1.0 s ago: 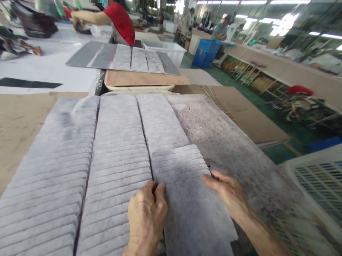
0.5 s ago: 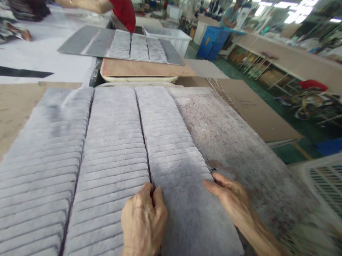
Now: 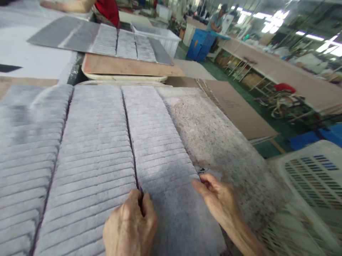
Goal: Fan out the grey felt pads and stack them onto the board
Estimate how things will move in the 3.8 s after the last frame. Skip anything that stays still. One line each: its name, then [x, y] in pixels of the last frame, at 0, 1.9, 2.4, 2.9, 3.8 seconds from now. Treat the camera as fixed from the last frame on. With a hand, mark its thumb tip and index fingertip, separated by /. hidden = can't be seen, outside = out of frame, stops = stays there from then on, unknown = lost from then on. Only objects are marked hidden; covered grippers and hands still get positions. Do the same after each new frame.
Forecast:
fanned bunch of grey felt pads: [177, 205] [176, 222] stops
right hand: [195, 180]/[196, 184] [170, 223]/[167, 194] [161, 238]/[149, 214] [173, 204]/[173, 188] [190, 184]/[191, 188]

